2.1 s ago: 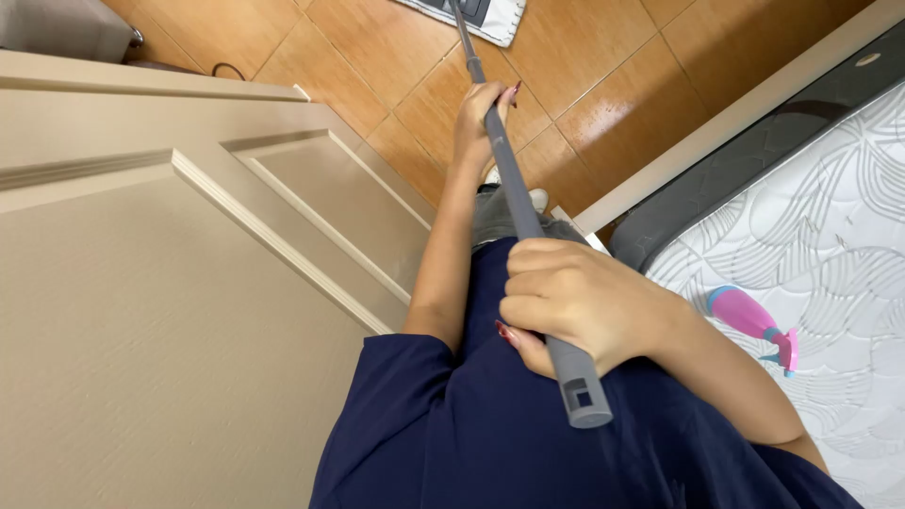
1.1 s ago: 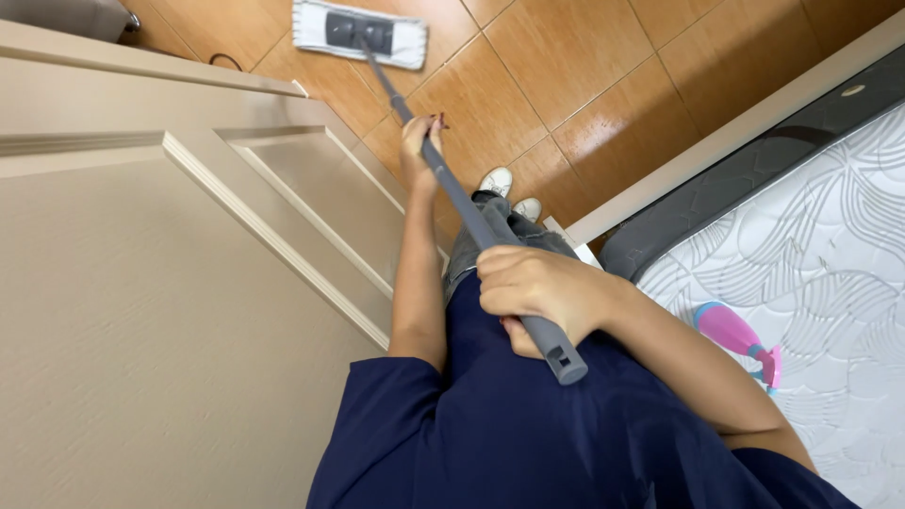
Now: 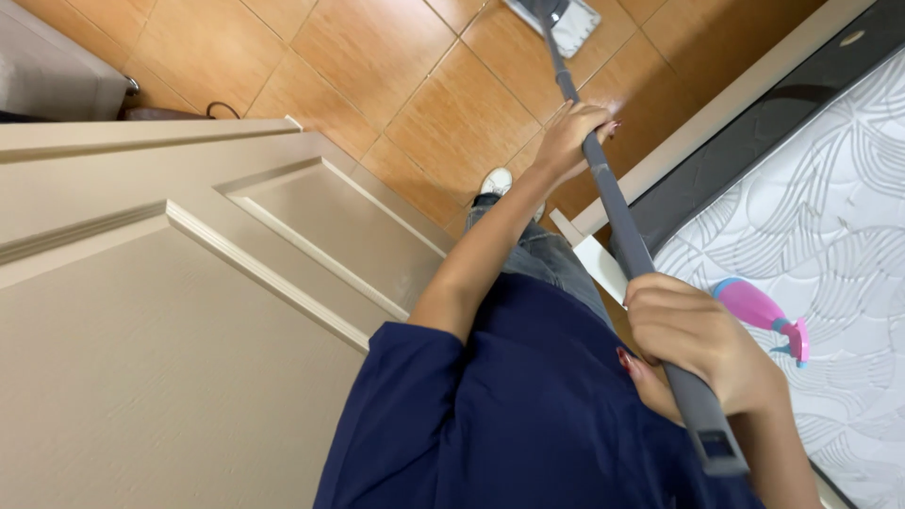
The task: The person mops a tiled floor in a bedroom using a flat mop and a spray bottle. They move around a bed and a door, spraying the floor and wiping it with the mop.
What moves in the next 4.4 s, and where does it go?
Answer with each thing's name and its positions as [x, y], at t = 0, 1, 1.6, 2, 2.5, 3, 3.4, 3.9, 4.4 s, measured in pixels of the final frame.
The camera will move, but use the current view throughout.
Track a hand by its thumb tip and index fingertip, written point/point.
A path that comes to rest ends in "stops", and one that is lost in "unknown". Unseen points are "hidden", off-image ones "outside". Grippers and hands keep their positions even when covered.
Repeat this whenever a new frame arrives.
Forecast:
gray-handled flat mop: [602, 178] [613, 215] [628, 187] [608, 259] [698, 345] [725, 379] [648, 417] [704, 410] [702, 409]
left hand: [611, 128]/[605, 137] [615, 161]/[608, 163] [640, 133]/[633, 135] [576, 196]/[563, 203] [657, 258]/[650, 260] [688, 291]/[681, 295] [599, 331]/[593, 337] [672, 310]/[665, 315] [671, 317]/[658, 320]
right hand: [633, 354]/[664, 360] [682, 400]/[704, 422] [622, 330]/[657, 346] [753, 436]/[763, 441] outside outside outside outside outside

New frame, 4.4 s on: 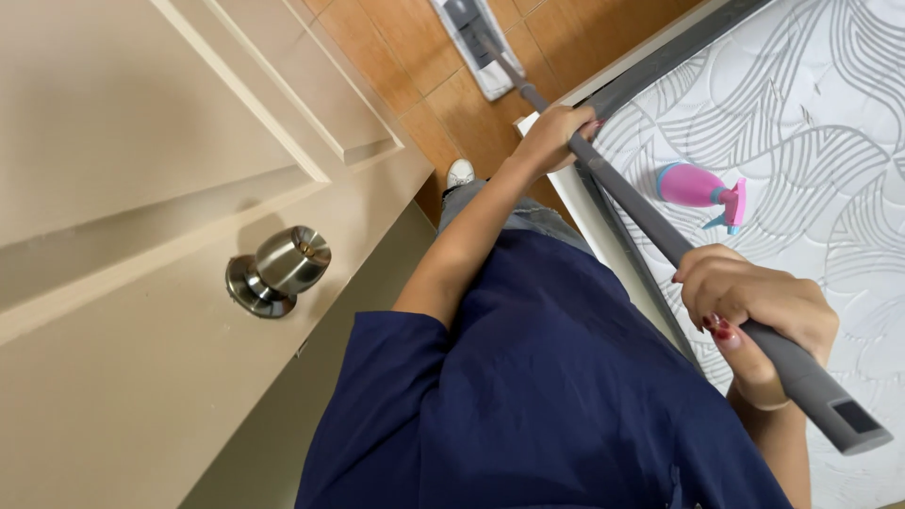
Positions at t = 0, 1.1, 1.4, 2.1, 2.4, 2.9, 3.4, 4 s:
gray-handled flat mop: [601, 173] [558, 190] [581, 215] [631, 156] [604, 173] [572, 173] [625, 69] [609, 111]
left hand: [596, 125]/[582, 132] [547, 161]/[541, 164] [580, 169]/[570, 178] [645, 107]/[628, 118] [599, 127]/[592, 135] [549, 126]/[541, 131] [636, 15]/[633, 19] [600, 69]/[602, 63]
right hand: [708, 322]/[725, 338] [716, 316]/[736, 328] [745, 370]/[762, 386] [662, 306]/[674, 318] [711, 340]/[735, 353] [705, 277]/[720, 301] [626, 180]/[640, 184] [636, 268]/[654, 260]

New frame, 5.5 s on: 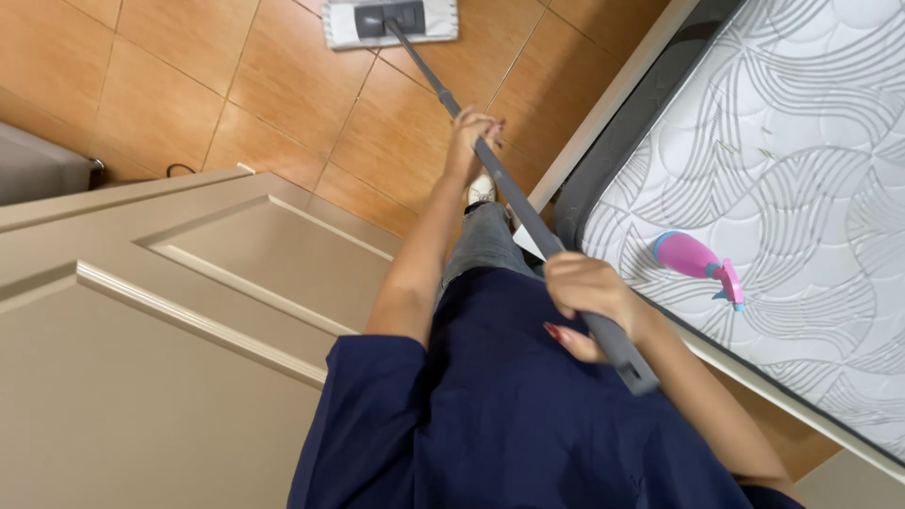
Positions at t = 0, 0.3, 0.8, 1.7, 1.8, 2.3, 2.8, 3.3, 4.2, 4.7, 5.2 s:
gray-handled flat mop: [502, 178] [534, 183] [619, 138] [679, 234] [678, 243] [644, 325] [648, 506] outside [673, 425] [691, 408] [697, 469]
beige paneled door: [184, 332] [184, 332] [184, 332] [184, 332] [184, 332] [184, 332] [184, 332] outside [433, 452] [475, 498] outside
left hand: [497, 126]/[499, 138] [528, 129]/[529, 144] [622, 102]/[612, 108] [679, 205]/[664, 211] [677, 213]/[656, 220] [618, 251]/[609, 259] [558, 329]/[526, 302] [451, 409]/[430, 399] [475, 316]/[462, 309] unknown
right hand: [554, 326]/[581, 315] [596, 346]/[624, 341] [635, 264]/[640, 265] [825, 493]/[836, 475] outside/[856, 483] outside outside outside outside outside outside

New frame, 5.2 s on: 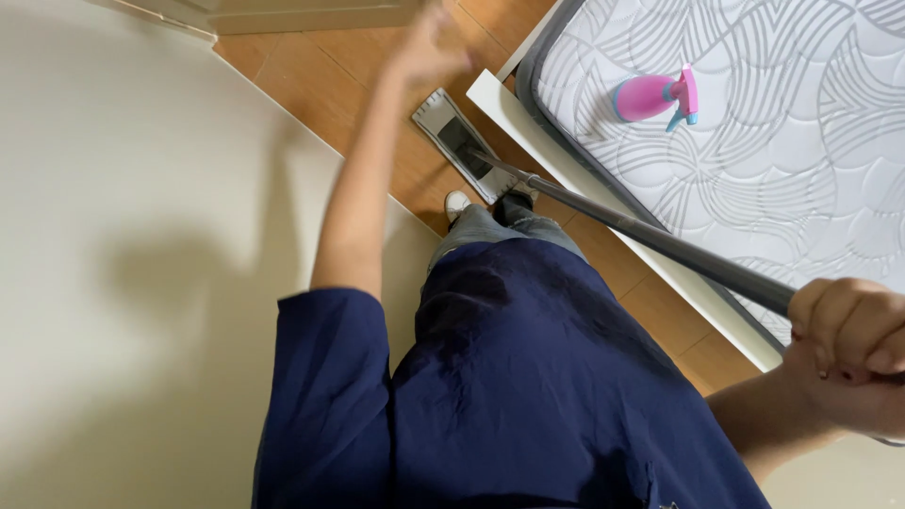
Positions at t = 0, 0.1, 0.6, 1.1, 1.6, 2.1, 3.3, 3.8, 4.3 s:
gray-handled flat mop: [601, 215] [599, 209] [632, 234] [627, 234] [648, 212] [645, 221] [793, 379] [871, 456] outside
pink and blue spray bottle: [652, 98] [652, 98] [652, 98] [652, 98] [663, 92] [691, 108] [665, 461] outside outside
left hand: [484, 94]/[472, 39] [521, 144]/[518, 75] [619, 206]/[591, 220] [618, 205]/[595, 224] [627, 183]/[613, 207] [640, 224]/[626, 209] [804, 413]/[774, 393] [887, 497]/[837, 468] outside
right hand: [827, 344]/[874, 356] [886, 339]/[867, 338] outside/[851, 247] [620, 113]/[672, 122] [687, 70]/[697, 140] [721, 96]/[752, 116] outside/[692, 481] outside outside

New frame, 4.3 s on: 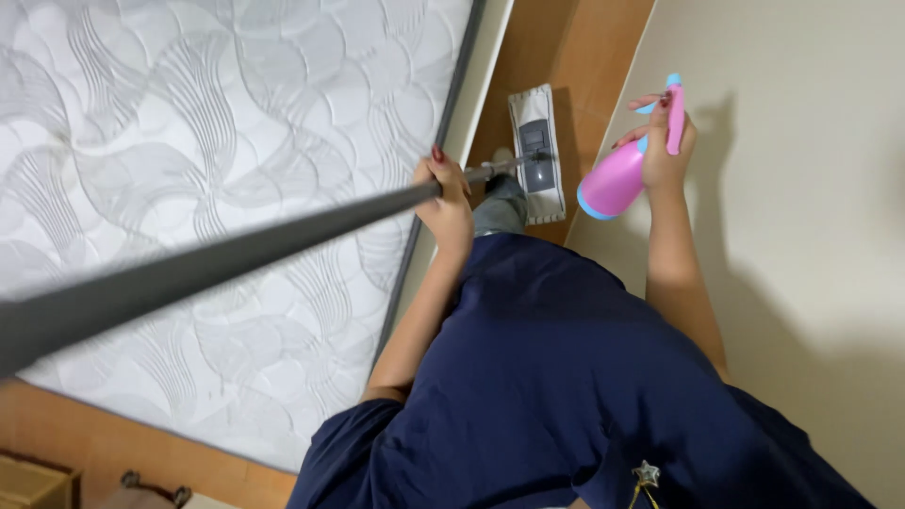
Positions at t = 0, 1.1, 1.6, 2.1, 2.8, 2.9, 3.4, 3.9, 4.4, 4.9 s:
gray-handled flat mop: [413, 197] outside outside outside outside outside outside outside outside outside
pink and blue spray bottle: [625, 173] outside outside outside outside outside outside outside outside outside
left hand: [437, 157]/[452, 183] outside outside outside outside outside outside outside outside outside
right hand: [661, 100]/[642, 105] outside outside outside outside outside outside outside outside outside

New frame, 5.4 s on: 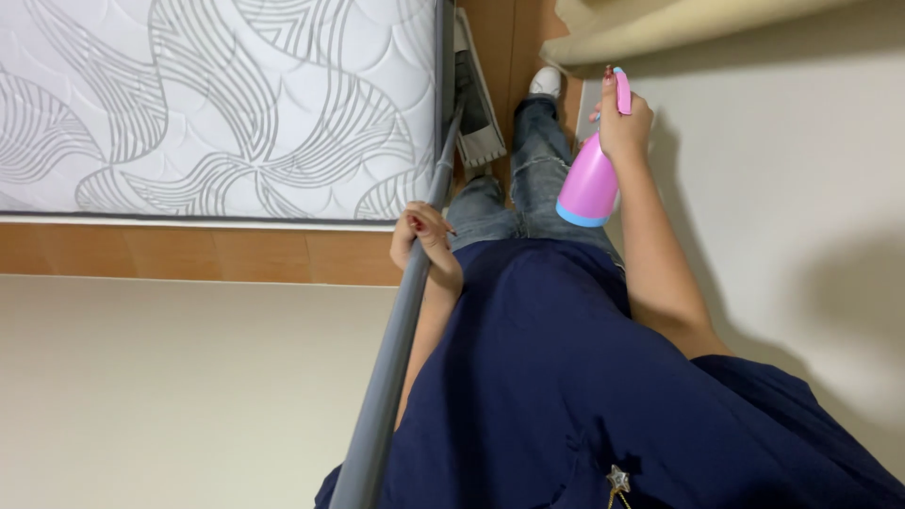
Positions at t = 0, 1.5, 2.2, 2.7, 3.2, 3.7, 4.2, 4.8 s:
gray-handled flat mop: [413, 283] outside [401, 476] [393, 506] outside [346, 489] [329, 422] [495, 236]
pink and blue spray bottle: [594, 173] [600, 317] [613, 371] [611, 371] [520, 303] [373, 195] [365, 178] [371, 253]
left hand: [417, 215]/[438, 231] outside/[420, 495] [446, 446]/[433, 447] [421, 484]/[414, 481] outside/[411, 503] [351, 495]/[376, 461] [332, 415]/[357, 396] [522, 241]/[508, 256]
right hand: [608, 74]/[600, 103] [571, 241]/[580, 252] [624, 289]/[617, 306] [608, 294]/[600, 293] [499, 252]/[517, 233] [367, 169]/[367, 132] [372, 195]/[384, 137] [623, 295]/[501, 232]

